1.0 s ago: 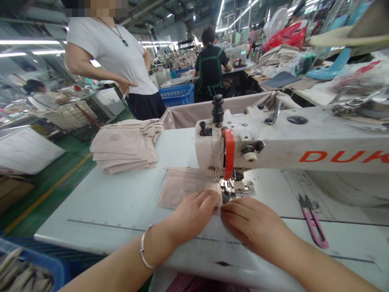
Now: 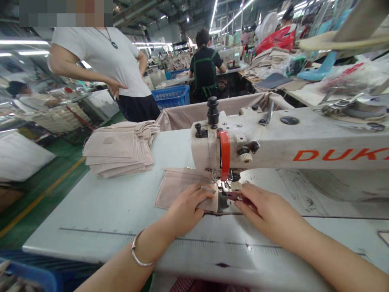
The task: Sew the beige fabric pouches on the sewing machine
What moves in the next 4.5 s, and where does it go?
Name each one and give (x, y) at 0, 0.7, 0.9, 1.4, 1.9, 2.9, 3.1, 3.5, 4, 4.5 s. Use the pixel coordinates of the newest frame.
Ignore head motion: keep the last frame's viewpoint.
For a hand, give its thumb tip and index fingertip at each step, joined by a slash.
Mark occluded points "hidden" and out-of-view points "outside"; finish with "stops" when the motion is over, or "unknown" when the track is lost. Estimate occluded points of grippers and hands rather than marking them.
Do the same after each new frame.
pink thread snips: (238, 196) hidden hidden hidden hidden (270, 212) stops
left hand: (201, 208)/(216, 200) (210, 196)/(216, 196) (210, 197)/(216, 196) (212, 200)/(217, 197) (211, 201)/(218, 196) (218, 218)/(225, 210) (217, 218)/(225, 210) (215, 212)/(222, 206) (215, 207)/(221, 207) (214, 206)/(219, 206)
right hand: (239, 203)/(234, 198) (230, 200)/(215, 194) (230, 200)/(215, 193) (232, 203)/(217, 197) (232, 200)/(218, 198) (232, 228)/(222, 224) (232, 228)/(223, 226) (230, 225)/(220, 220) (231, 220)/(221, 215) (231, 219)/(216, 209)

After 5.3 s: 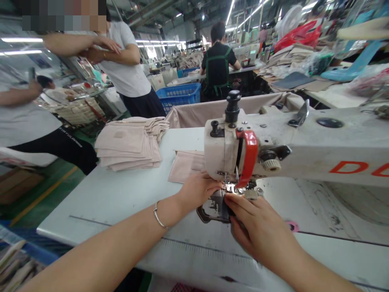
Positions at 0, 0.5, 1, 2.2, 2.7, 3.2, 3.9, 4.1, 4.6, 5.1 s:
beige fabric pouch: (193, 168) (187, 177) (198, 235) hidden hidden (206, 219) (205, 219) (204, 214) (203, 220) (204, 217)
left hand: (220, 187)/(223, 188) (212, 188)/(223, 188) (215, 198)/(222, 201) unknown
right hand: (236, 217)/(225, 202) (234, 218)/(223, 204) (237, 226)/(221, 209) unknown

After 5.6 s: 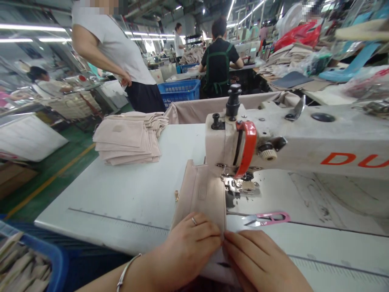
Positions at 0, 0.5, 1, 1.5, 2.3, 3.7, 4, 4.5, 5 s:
beige fabric pouch: (202, 199) (201, 179) (199, 164) (199, 159) (188, 194) (192, 199) (192, 199) (193, 197) (192, 179)
left hand: (216, 245)/(223, 249) (217, 214)/(224, 213) (218, 189)/(226, 190) (215, 181)/(222, 184) (222, 217)/(222, 201) (224, 229)/(231, 220) (219, 222)/(227, 216) (221, 224)/(229, 216) (219, 204)/(226, 198)
right hand: (237, 263)/(223, 245) (231, 224)/(221, 214) (230, 204)/(222, 189) (230, 201)/(224, 190) (235, 206)/(225, 198) (239, 209)/(225, 205) (239, 211)/(228, 211) (239, 210)/(227, 207) (239, 206)/(224, 194)

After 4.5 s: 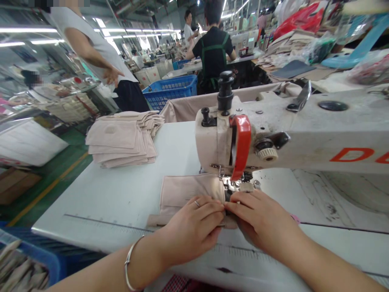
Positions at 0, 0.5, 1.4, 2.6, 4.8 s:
beige fabric pouch: (190, 199) (189, 180) (188, 177) (187, 168) hidden
beige fabric pouch: (113, 132) (113, 132) (113, 132) (113, 132) (115, 186)
left hand: (220, 227)/(228, 218) (218, 205)/(225, 199) (220, 197)/(224, 198) (216, 185)/(220, 188) (143, 194)/(146, 179)
right hand: (238, 211)/(226, 208) (238, 206)/(223, 194) (233, 202)/(225, 200) (235, 196)/(221, 188) (211, 226)/(207, 210)

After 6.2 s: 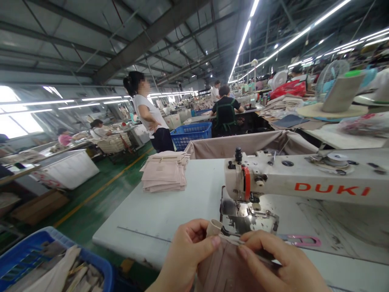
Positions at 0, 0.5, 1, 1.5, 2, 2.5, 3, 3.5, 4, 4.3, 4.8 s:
beige fabric pouch: (222, 264) (221, 244) (199, 230) (210, 220) (210, 217) (211, 217) (213, 219) (213, 216) (213, 217) (213, 217) (213, 211)
left hand: (222, 240)/(218, 237) (220, 253)/(218, 250) (225, 212)/(227, 211) (234, 218)/(240, 215) (235, 216)/(242, 213) (235, 217)/(242, 213) (243, 247)/(243, 221) (237, 231)/(245, 225) (236, 229)/(247, 224) (240, 234)/(249, 228) (239, 233)/(245, 227)

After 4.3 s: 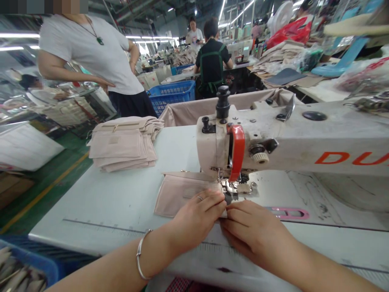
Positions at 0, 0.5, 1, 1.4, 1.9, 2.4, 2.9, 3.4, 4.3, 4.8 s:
beige fabric pouch: (188, 195) (188, 189) (186, 186) (186, 187) (185, 188) (183, 187) (184, 188) (185, 187) stops
pink thread snips: (286, 214) (286, 214) (270, 209) (243, 209) (235, 205) (232, 200) hidden hidden hidden hidden
left hand: (218, 214)/(229, 205) (218, 211)/(225, 203) (208, 209)/(227, 198) (217, 203)/(225, 204) (213, 199)/(225, 199) (213, 204)/(214, 194) (212, 200)/(217, 200) (213, 201)/(218, 202) (217, 202)/(220, 204) (212, 208)/(221, 204)
right hand: (228, 228)/(220, 229) (243, 222)/(230, 217) (278, 220)/(269, 212) (245, 215)/(243, 220) (234, 209)/(237, 221) (235, 207)/(228, 200) (236, 208)/(222, 198) (237, 207)/(223, 198) (237, 204)/(223, 201) (238, 228)/(228, 215)

